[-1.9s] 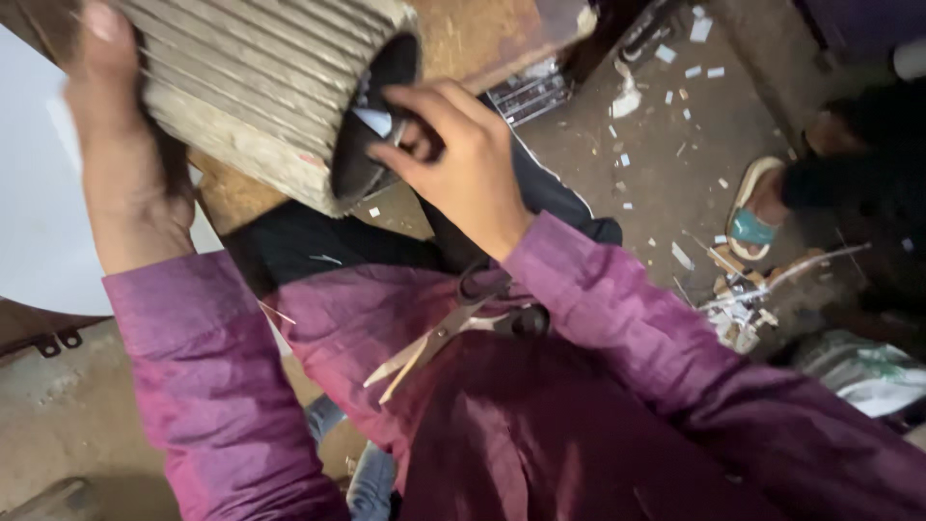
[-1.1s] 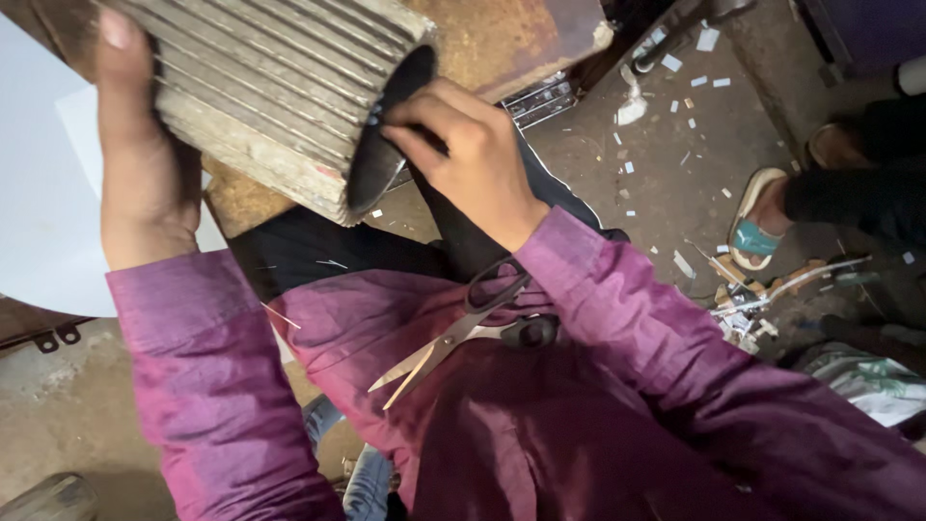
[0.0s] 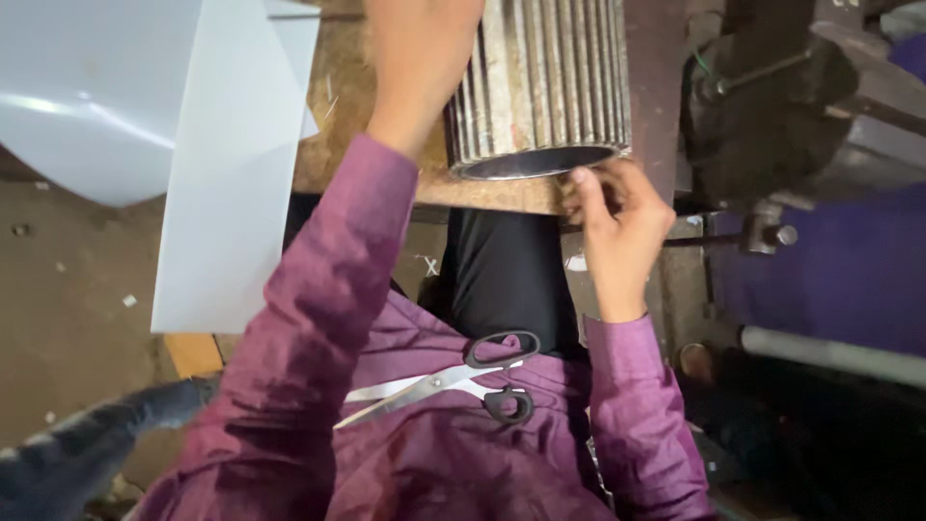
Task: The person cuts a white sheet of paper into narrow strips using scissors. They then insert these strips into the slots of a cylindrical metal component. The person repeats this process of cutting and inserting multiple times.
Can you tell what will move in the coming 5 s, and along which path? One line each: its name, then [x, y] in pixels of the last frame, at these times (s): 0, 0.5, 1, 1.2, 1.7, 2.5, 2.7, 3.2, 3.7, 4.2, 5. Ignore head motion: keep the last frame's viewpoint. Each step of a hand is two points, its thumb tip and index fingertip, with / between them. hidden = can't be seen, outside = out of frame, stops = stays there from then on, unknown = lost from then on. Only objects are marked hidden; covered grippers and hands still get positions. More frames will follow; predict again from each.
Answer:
ribbed cylindrical metal housing: [538, 72] [503, 92] stops
black-handled scissors: [446, 379] [466, 371] [513, 345] [474, 305] [390, 350] [388, 343] [389, 342] [367, 311] [356, 199] [364, 240] [399, 375]
rectangular white sheet: [231, 162] [231, 162] [225, 221] [227, 236] [240, 249] [257, 248] [265, 247] [250, 204] stops
narrow white paper strip: hidden hidden hidden hidden hidden [209, 391] [217, 397] [191, 415] [292, 370] [285, 385] [250, 370]
left hand: outside [251, 331]/[242, 321] [235, 355]/[258, 346] [233, 371]/[257, 360] [230, 389]/[252, 375] [200, 392]/[225, 378] [180, 391]/[206, 376] [170, 399]/[182, 383] [278, 393]/[282, 378] [281, 396]/[252, 384] [261, 367]/[265, 357]
right hand: [580, 170]/[588, 165] [512, 409]/[476, 357] [543, 394]/[487, 349] [464, 414]/[455, 379] [334, 456]/[352, 430] [365, 433]/[372, 414] [364, 435]/[376, 417] [341, 423]/[341, 395] [325, 342]/[317, 304] [333, 373]/[327, 337] [399, 467]/[413, 438]

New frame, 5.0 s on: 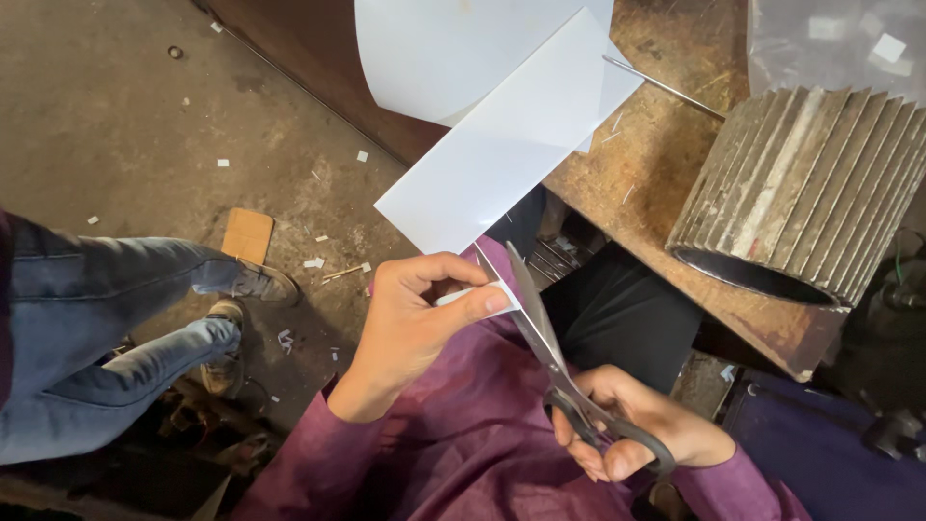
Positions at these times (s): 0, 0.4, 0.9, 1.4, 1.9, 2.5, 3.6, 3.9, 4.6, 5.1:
black-handled scissors: [557, 373] [546, 365] [599, 289] [634, 296] [558, 388] [552, 386] [571, 419] stops
narrow white paper strip: [477, 294] [473, 292] [509, 285] [516, 301] [501, 296] [493, 303] [623, 358] [661, 374] [692, 386] [681, 380]
left hand: [496, 299]/[494, 290] [492, 301]/[494, 283] [492, 282]/[483, 242] [538, 316]/[520, 268] [519, 302]/[497, 280] [519, 311]/[516, 300] [666, 375]/[671, 367] [613, 349]/[616, 323] [644, 349]/[643, 344] [664, 371]/[668, 365]
right hand: [615, 475]/[563, 441] [563, 459]/[559, 431] [519, 346]/[542, 314] [553, 328]/[577, 307] [636, 489]/[553, 462] [585, 495]/[549, 442] [686, 388]/[713, 382] [726, 393]/[743, 393] [742, 412]/[766, 401] [680, 398]/[710, 387]

